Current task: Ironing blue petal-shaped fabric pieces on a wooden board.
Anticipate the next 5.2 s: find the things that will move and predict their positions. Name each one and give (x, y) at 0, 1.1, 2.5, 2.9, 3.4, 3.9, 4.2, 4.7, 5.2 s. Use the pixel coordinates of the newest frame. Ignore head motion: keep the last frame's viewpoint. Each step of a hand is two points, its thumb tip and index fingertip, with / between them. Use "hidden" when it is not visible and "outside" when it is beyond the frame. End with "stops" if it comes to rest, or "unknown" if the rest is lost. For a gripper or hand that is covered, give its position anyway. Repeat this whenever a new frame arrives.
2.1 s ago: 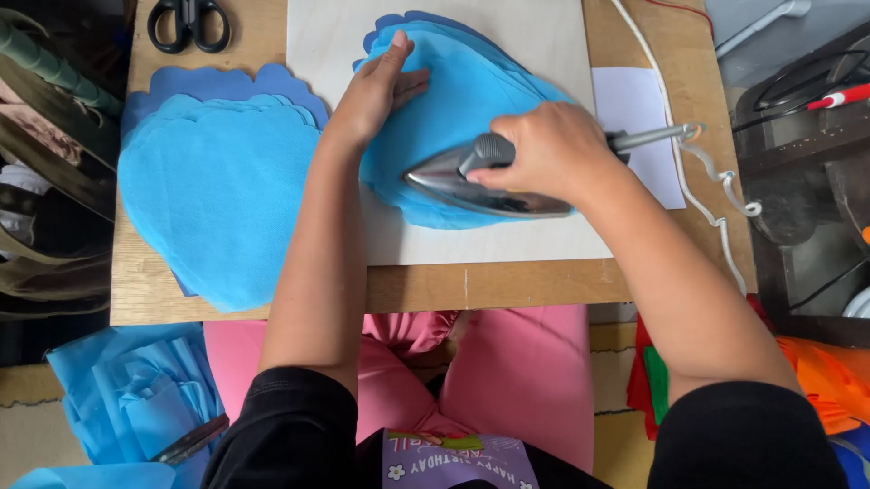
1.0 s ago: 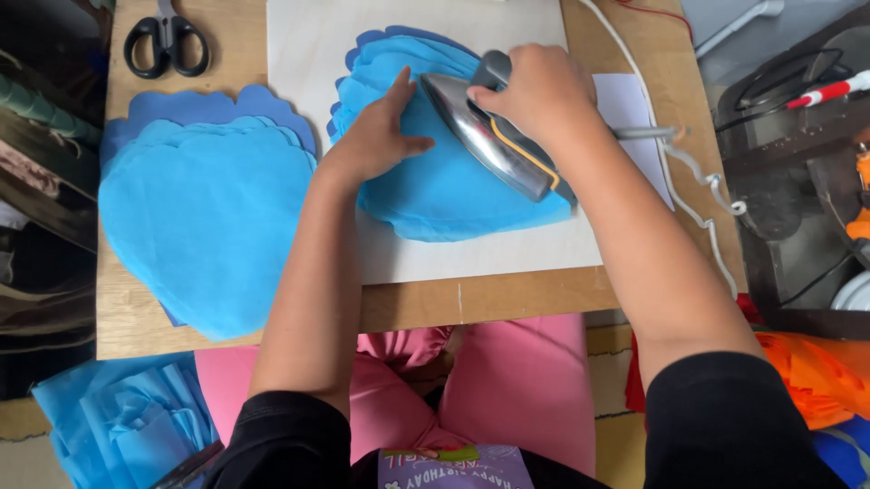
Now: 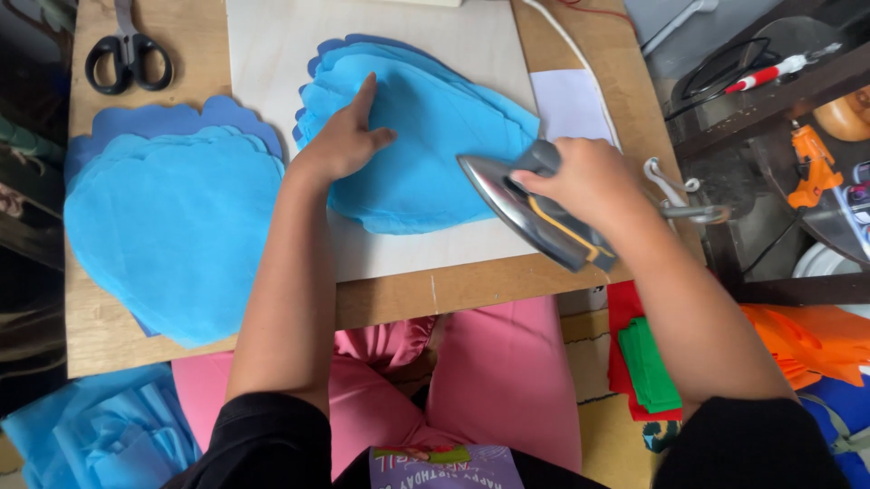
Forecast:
gray electric iron: (544, 206) (582, 127) (576, 115) stops
light blue fabric petal: (415, 143) (415, 143) (434, 153) (295, 193) (131, 255) (163, 231) (168, 234) (182, 235) (171, 234)
left hand: (389, 138)/(370, 76) (352, 86)/(350, 53) (452, 178)/(460, 169) (271, 143)/(316, 116) (123, 186)/(121, 140) (183, 135)/(181, 101) (182, 150)/(185, 127) (203, 142)/(214, 115) (305, 69)/(297, 42)
right hand: (518, 179)/(555, 178) (570, 112)/(603, 109) (524, 128)/(500, 116) (386, 254)/(375, 240) (235, 326)/(241, 324) (208, 350)/(215, 348) (213, 345)/(218, 344) (307, 370)/(300, 368) (561, 72)/(604, 62)

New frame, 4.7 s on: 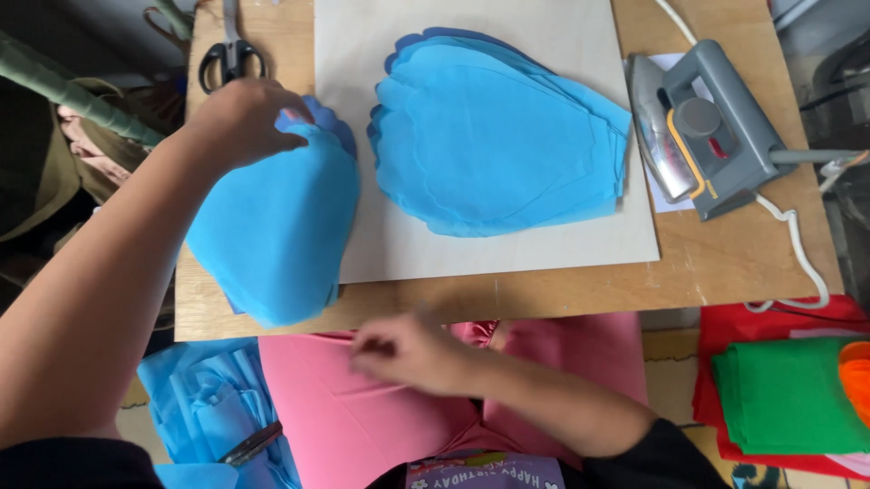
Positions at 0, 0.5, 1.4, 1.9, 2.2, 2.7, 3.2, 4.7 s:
gray electric iron: (697, 130) (688, 122) (499, 100) (477, 113) (474, 137) (475, 186) (534, 236) (501, 178)
left hand: (295, 143)/(307, 120) (388, 76)/(383, 50) (389, 108)/(381, 83) (385, 111)/(380, 93) (384, 110)/(379, 95) (385, 113)/(380, 99) (384, 115)/(383, 101) (425, 130)/(417, 90)
right hand: (360, 364)/(354, 361) (667, 73)/(724, 61) (466, 70)/(511, 56) (451, 88)/(491, 67) (450, 113)/(492, 97) (460, 174)/(501, 152) (514, 239)/(546, 207) (490, 149)/(534, 142)

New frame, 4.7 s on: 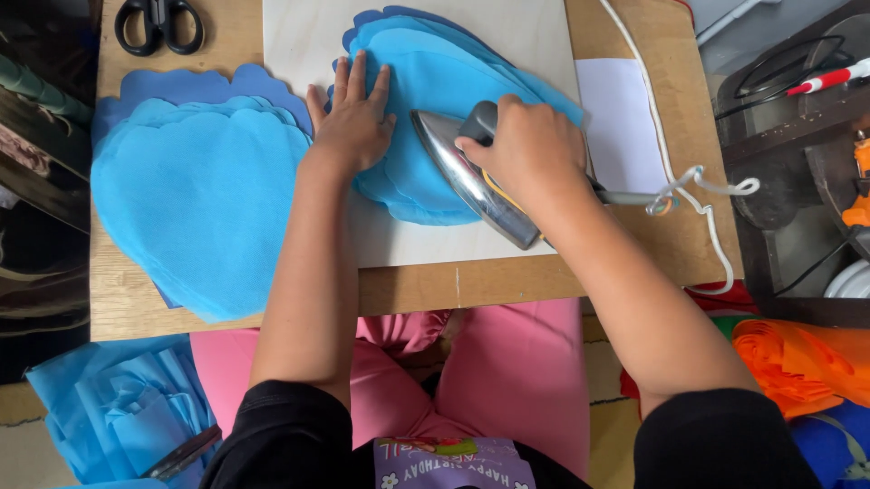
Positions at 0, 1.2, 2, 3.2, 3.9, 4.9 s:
gray electric iron: (496, 174) (627, 139) (654, 134) (654, 134) (654, 134) (671, 90)
light blue fabric petal: (442, 120) (442, 120) (442, 120) (501, 72) (467, 98) (473, 124)
left hand: (390, 115)/(381, 69) (391, 122)/(382, 71) (337, 124)/(367, 54) (410, 173)/(388, 41) (370, 31)/(390, 30) (378, 74)/(378, 61)
right hand: (468, 141)/(512, 137) (604, 91)/(641, 88) (416, 211)/(421, 160) (550, 94)/(546, 71) (538, 94)/(538, 74) (672, 48)/(709, 36)

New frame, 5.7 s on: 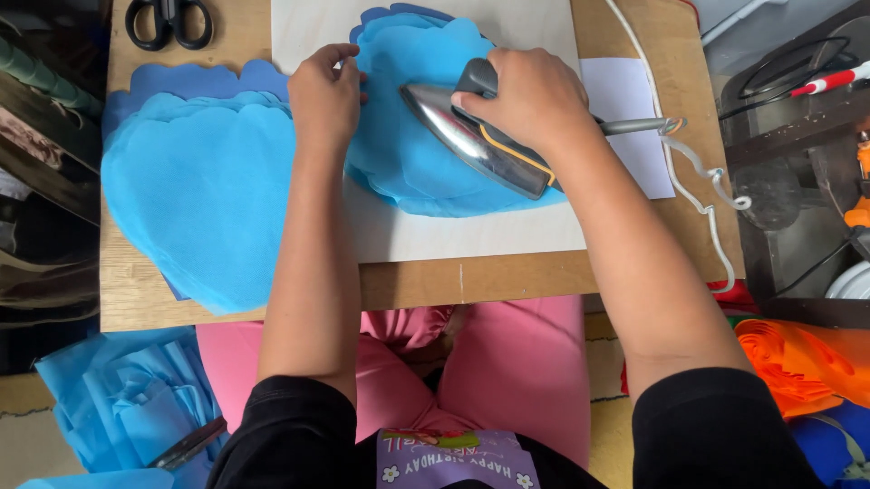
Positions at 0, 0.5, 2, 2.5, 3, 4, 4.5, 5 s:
gray electric iron: (492, 133) (548, 231) (638, 124) (515, 103) (607, 135) (643, 120) stops
light blue fabric petal: (435, 120) (435, 120) (435, 120) (435, 120) (435, 120) (477, 122) (406, 190) (332, 182)
left hand: (347, 66)/(353, 51) (376, 78)/(367, 52) (424, 186)/(412, 122) (425, 210)/(423, 155) (428, 207)/(423, 157) (350, 169)/(342, 149) (304, 82)/(398, 111) (250, 135)/(308, 72)
right hand: (462, 100)/(503, 89) (518, 219)/(560, 190) (620, 89)/(657, 83) (479, 70)/(523, 59) (586, 91)/(615, 85) (457, 194)/(433, 164) (378, 300)/(357, 278) (329, 294)/(300, 275)

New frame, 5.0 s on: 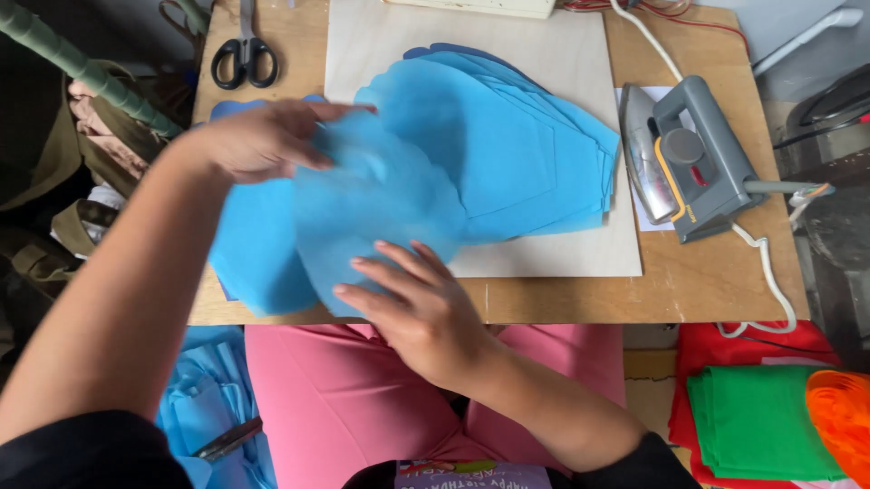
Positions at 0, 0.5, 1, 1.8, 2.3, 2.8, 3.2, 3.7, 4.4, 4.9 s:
light blue fabric petal: (374, 211) (266, 218) (296, 217) (273, 228) stops
light blue fabric petal: (476, 147) (476, 147) (476, 147) (476, 147) (449, 133) (466, 89) (490, 151) (488, 160) stops
left hand: (317, 171)/(367, 118) (200, 195)/(219, 146) (272, 210)/(278, 135) (316, 284)/(293, 194) (300, 303)/(277, 199) (308, 294)/(283, 202) (307, 266)/(277, 202) (290, 245)/(246, 174) (161, 305)/(125, 245) (251, 243)/(236, 204)
right hand: (368, 307)/(343, 288) (274, 304)/(253, 292) (450, 183)/(449, 142) (513, 156)/(550, 136) (518, 86)/(526, 76) (575, 86)/(574, 74) (571, 181)/(574, 172) (581, 194)/(631, 150) (308, 254)/(304, 225) (570, 110)/(585, 75)

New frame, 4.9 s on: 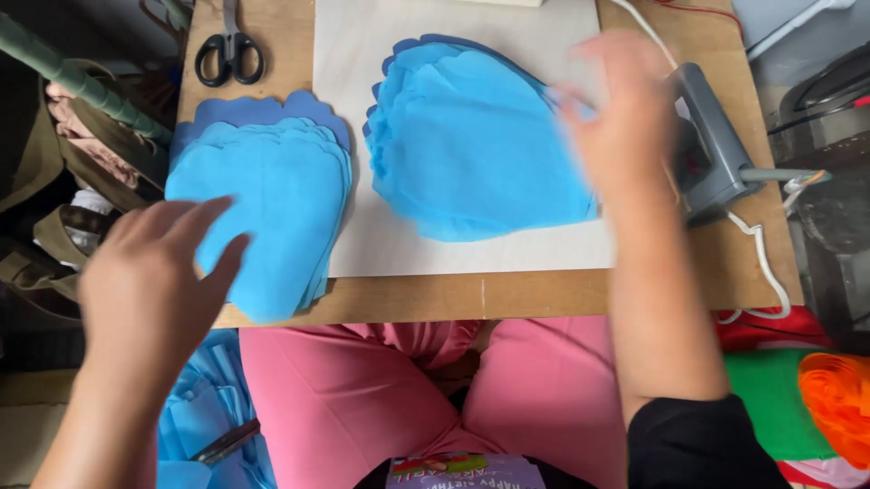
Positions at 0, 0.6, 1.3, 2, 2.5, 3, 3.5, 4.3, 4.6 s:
gray electric iron: (696, 147) (671, 147) (672, 149) (511, 130) (497, 103) (491, 93) (522, 114) (505, 91) (498, 93)
left hand: (234, 238)/(217, 197) (399, 101)/(396, 80) (405, 113)/(393, 92) (419, 159)/(372, 61) (430, 136)/(432, 117) (490, 216)/(473, 177) stops
right hand: (565, 95)/(582, 58) (660, 122)/(703, 122) (657, 138)/(698, 109) (476, 107)/(523, 95) (464, 77)/(511, 64) (453, 67)/(500, 53) (488, 85)/(539, 73) (473, 64)/(522, 49) (464, 65)/(511, 53)

